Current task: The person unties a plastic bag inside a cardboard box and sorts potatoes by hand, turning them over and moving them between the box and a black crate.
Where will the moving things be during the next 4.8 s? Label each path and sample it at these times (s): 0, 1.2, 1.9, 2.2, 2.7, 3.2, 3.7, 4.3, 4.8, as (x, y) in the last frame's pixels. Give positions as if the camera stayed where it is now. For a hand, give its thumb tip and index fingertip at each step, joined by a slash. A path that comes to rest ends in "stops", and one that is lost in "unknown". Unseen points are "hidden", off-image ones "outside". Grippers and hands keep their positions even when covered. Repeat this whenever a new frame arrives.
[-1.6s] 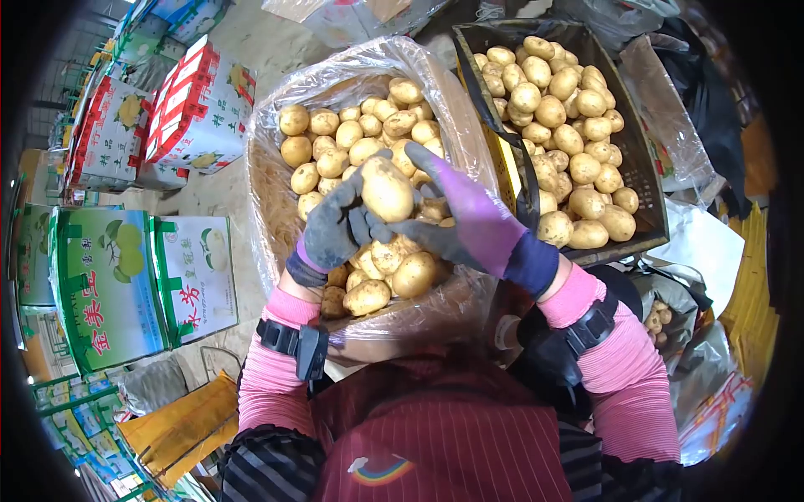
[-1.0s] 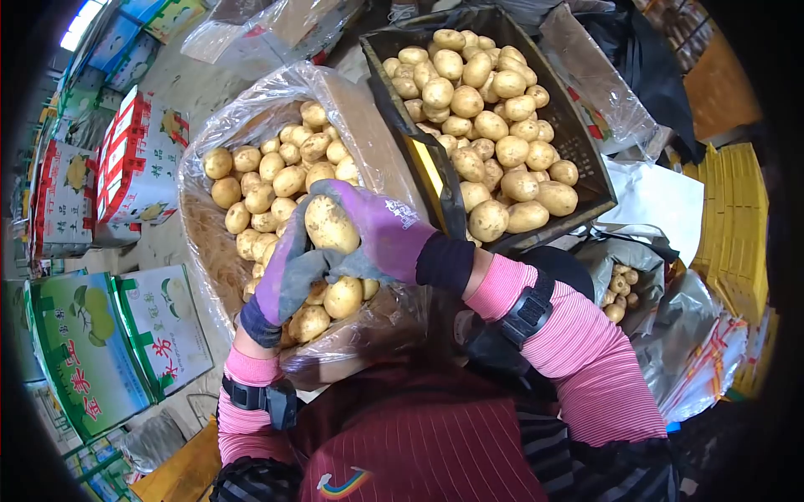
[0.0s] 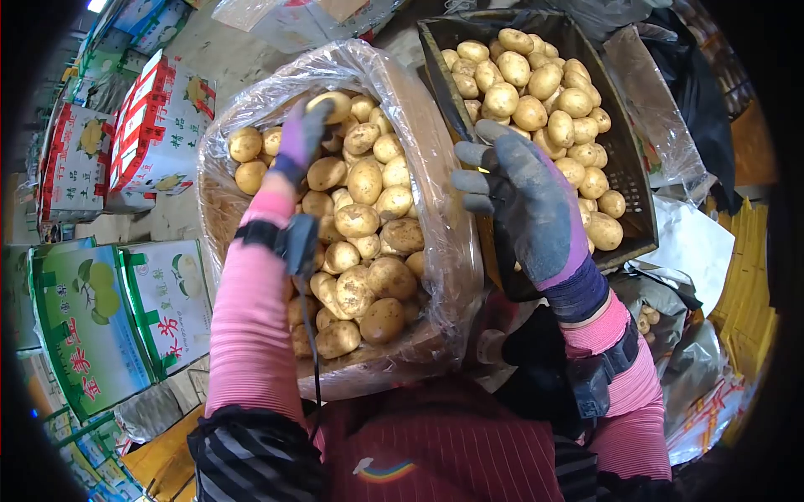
oval yellow potato: hidden hidden hidden hidden (345, 103) (356, 106) (521, 216) hidden hidden
left hand: (331, 103)/(331, 97) (327, 151)/(312, 133) (373, 120)/(375, 108) (371, 116)/(372, 104) (356, 118)/(360, 109) (356, 125)/(360, 105) (380, 356)/(382, 317) (260, 160)/(231, 144) (252, 139)/(246, 139)
right hand: (510, 146)/(477, 130) (549, 152)/(500, 131) (518, 146)/(485, 143) (534, 159)/(500, 151) (486, 228)/(467, 179) (428, 269)/(425, 214) (545, 187)/(529, 171) (383, 244)/(374, 194) (399, 228)/(392, 182)

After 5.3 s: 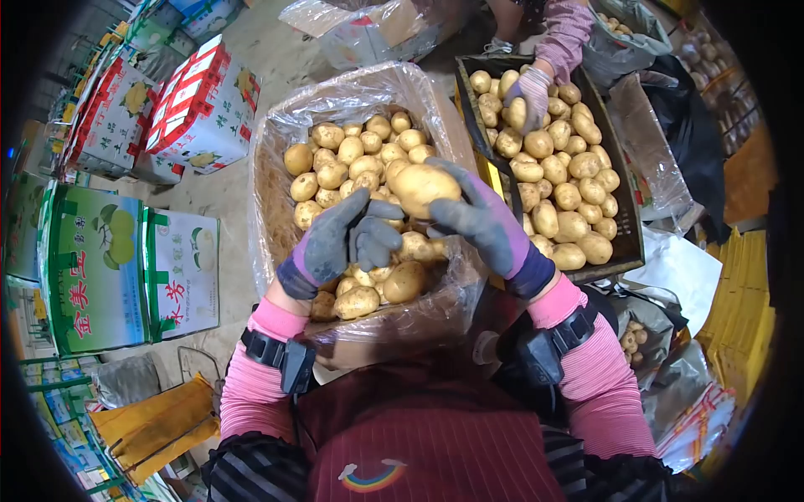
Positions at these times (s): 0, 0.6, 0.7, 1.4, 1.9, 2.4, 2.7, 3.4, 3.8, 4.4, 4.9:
large oval potato: (426, 190) (550, 127) (547, 129) hidden hidden hidden hidden hidden hidden hidden hidden
large round potato: (298, 158) (298, 158) (298, 158) (303, 157) (322, 191) (373, 278) (515, 338) hidden hidden hidden hidden
left hand: (357, 194)/(395, 212) (342, 232)/(354, 228) (337, 223)/(344, 214) (299, 161)/(301, 141) (302, 173)/(295, 136) (380, 328)/(339, 240) (416, 384)/(412, 317) (401, 353)/(404, 300) (403, 352)/(403, 303) (323, 177)/(321, 163) (370, 153)/(358, 135)
right hand: (436, 208)/(428, 167) (565, 140)/(534, 137) (559, 137)/(532, 133) (479, 153)/(469, 148) (468, 179)/(464, 161) (383, 339)/(376, 234) (543, 412)/(536, 292) unknown

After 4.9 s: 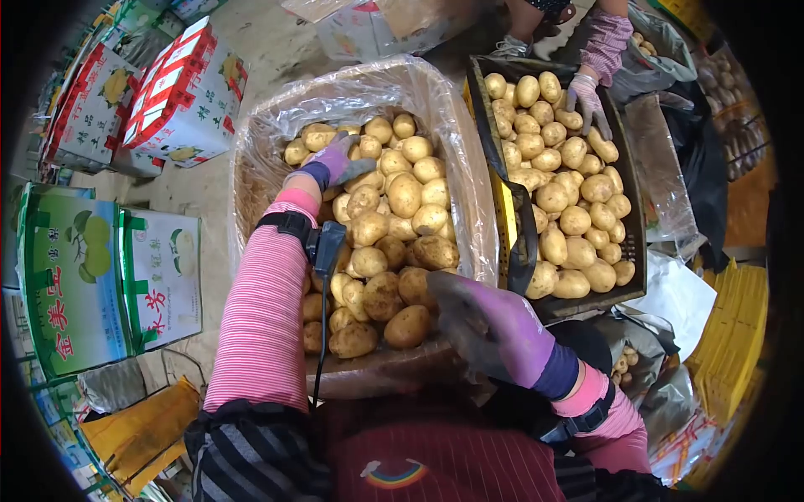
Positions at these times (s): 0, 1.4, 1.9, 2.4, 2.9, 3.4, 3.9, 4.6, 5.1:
plastic-lined cardboard box of potatoes: (364, 226) (364, 226) (364, 226) (364, 226) (364, 226) (364, 226) (362, 234) (354, 219) (338, 212)
smooth oval potato: hidden hidden (304, 226) (335, 383) (360, 385) (573, 270) hidden hidden hidden
speckled oval potato: hidden hidden (363, 202) (400, 256) (393, 157) (393, 157) (393, 157) hidden hidden
left hand: (371, 165)/(356, 140) (383, 195)/(364, 164) (366, 264)/(352, 191) (297, 380)/(346, 348) (296, 406)/(329, 360) (306, 366)/(298, 337) (286, 343)/(250, 327) (231, 305)/(226, 282) (222, 245)/(217, 238)
right hand: (447, 325)/(440, 279) (438, 334)/(430, 290) (428, 329)/(437, 261) (434, 349)/(410, 294) (360, 403)/(335, 355) (633, 281)/(560, 251) (497, 274)/(512, 246) (414, 282)/(422, 269) (379, 258)/(406, 233)

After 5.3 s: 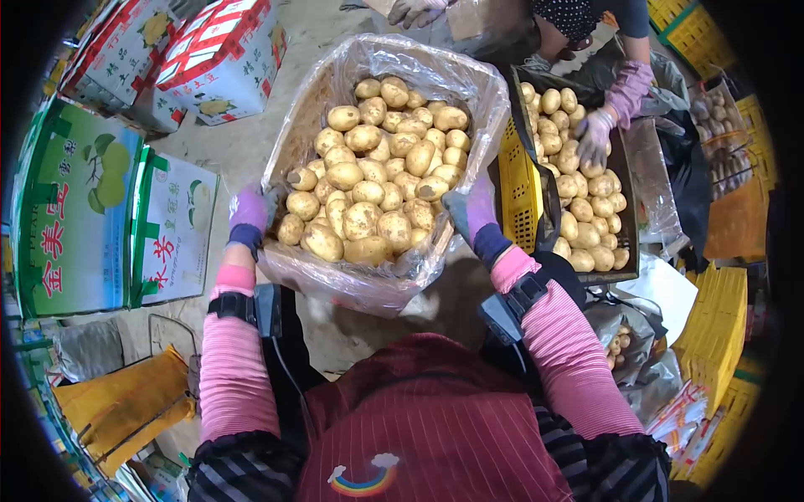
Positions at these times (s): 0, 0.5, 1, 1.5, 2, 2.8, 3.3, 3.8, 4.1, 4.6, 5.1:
plastic-lined cardboard box of potatoes: (379, 176) (355, 174) (362, 159) stops
oblong yellow potato: hidden hidden (582, 210) (582, 210) (582, 210) (582, 210) (590, 208) (585, 211) (595, 187) (566, 173) (566, 173)
long speckled potato: hidden hidden hidden (576, 162) (576, 162) (576, 162) (576, 162) (576, 162) (576, 162) (606, 199) (631, 237)
left hand: (277, 190)/(265, 189) (298, 256)/(269, 228) (396, 346)/(379, 309) (506, 356)/(527, 298) (581, 232)/(605, 227) (536, 229)/(543, 224) (538, 228)/(544, 224) (538, 223)/(548, 222) (584, 209)/(593, 199) (562, 224)/(570, 213) (565, 225)/(573, 215)
right hand: (448, 192)/(473, 169) (444, 159)/(464, 136) (537, 307)/(535, 274) (578, 305)/(573, 269) (670, 286)/(663, 274) (571, 227)/(571, 213) (576, 204)/(575, 179) (590, 219)/(597, 202) (595, 203)/(597, 184) (571, 174)/(572, 159) (629, 237)/(637, 231)

